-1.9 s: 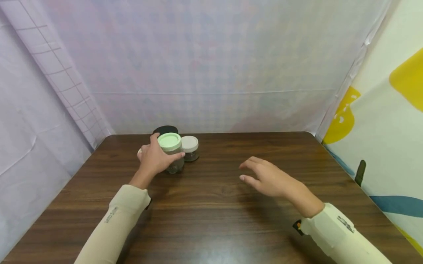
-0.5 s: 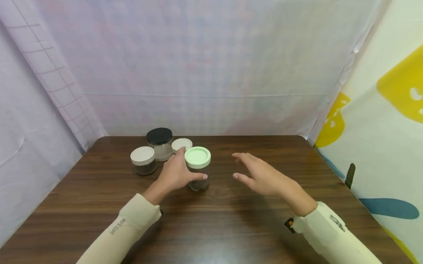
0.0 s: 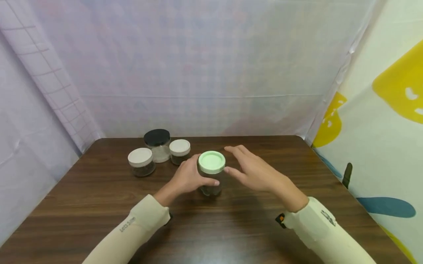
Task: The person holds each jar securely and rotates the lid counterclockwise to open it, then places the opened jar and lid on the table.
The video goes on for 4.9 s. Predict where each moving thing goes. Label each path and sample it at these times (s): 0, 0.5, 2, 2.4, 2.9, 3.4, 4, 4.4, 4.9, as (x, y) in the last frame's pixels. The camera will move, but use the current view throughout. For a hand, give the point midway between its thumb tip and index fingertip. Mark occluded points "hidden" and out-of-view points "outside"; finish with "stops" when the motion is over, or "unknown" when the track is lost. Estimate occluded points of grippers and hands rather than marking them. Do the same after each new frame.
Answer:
left hand: (210, 167) (216, 171) stops
right hand: (223, 158) (214, 152) (205, 161) (207, 153) (207, 159) (204, 162) (205, 153) (204, 160) (204, 161)

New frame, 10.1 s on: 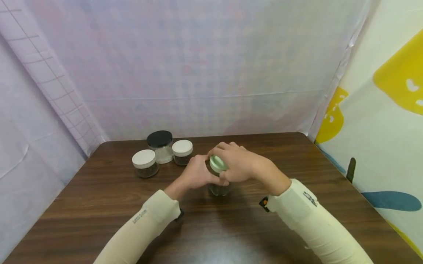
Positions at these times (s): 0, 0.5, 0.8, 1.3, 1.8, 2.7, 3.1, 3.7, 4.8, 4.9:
tall clear jar: (219, 183) (220, 181) (222, 183) (221, 184) (221, 184) (222, 171) stops
light green lid: (218, 164) (220, 160) (219, 157) (219, 161) (219, 162) (245, 139) (256, 145) (263, 163) (266, 176) (266, 176)
right hand: (212, 165) (215, 145) (213, 154) (212, 160) (212, 162) (238, 138) (250, 144) (255, 159) (257, 171) (257, 173)

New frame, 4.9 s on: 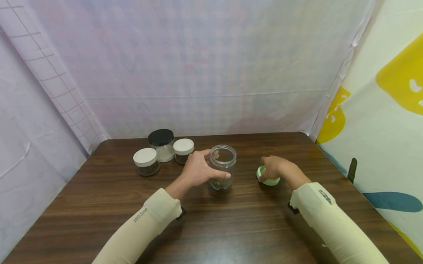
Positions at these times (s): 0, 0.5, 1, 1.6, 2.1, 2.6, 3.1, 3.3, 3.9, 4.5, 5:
tall clear jar: (223, 168) (222, 167) (222, 167) (221, 161) (222, 151) (217, 150) stops
left hand: (224, 164) (223, 162) (223, 162) (224, 155) (223, 146) (218, 145) (218, 146) (218, 146) (212, 143) (188, 136) (182, 148)
right hand: (258, 173) (258, 174) (258, 172) (248, 152) (240, 150) (241, 154) (240, 156) (240, 156) (238, 157) stops

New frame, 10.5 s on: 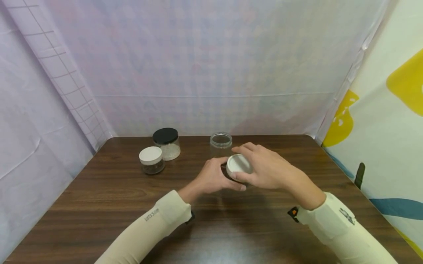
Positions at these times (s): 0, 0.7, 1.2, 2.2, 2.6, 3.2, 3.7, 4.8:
right hand: (230, 162) (229, 163) (230, 170) (229, 164) (230, 171) (233, 173) (232, 157) (230, 168)

